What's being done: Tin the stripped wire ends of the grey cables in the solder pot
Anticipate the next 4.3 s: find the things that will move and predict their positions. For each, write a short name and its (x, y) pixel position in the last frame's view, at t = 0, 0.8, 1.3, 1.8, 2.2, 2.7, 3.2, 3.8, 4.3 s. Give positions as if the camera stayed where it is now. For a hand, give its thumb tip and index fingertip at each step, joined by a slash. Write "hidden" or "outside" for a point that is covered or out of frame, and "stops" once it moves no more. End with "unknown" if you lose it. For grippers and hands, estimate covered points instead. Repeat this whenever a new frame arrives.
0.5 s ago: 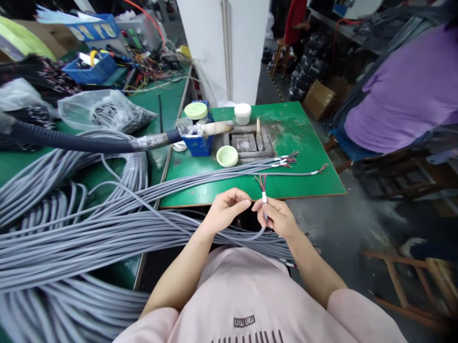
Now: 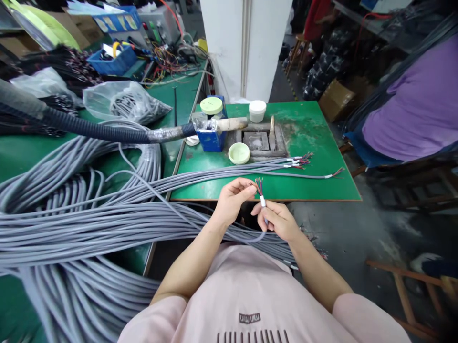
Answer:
grey cable with stripped wire ends: (264, 221) (262, 221) (267, 218) (263, 213) (258, 196) (260, 174) (259, 174) (265, 161) (265, 161)
left hand: (257, 188)/(253, 188) (253, 192)/(250, 195) (253, 194)/(249, 192) (248, 190)/(246, 195) (248, 185)/(246, 189) (234, 182)/(233, 186) (233, 181)/(233, 185) (241, 183)/(238, 182) (240, 183)/(240, 180)
right hand: (260, 208)/(252, 215) (257, 196)/(259, 206) (262, 194)/(265, 207) (255, 190)/(256, 199) (252, 170)/(251, 176) (238, 148)/(242, 152) (235, 151)/(239, 152) (257, 132)/(261, 134) (259, 136)/(262, 137)

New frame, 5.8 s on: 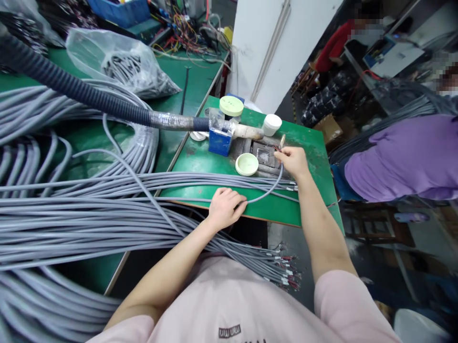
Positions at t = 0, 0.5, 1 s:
grey cable with stripped wire ends: (276, 182) (275, 229) (276, 234)
left hand: (246, 202)/(246, 202) (271, 211)/(268, 201) (277, 212)/(275, 212)
right hand: (276, 154)/(278, 162) (273, 202)/(274, 212) (284, 213)/(281, 202)

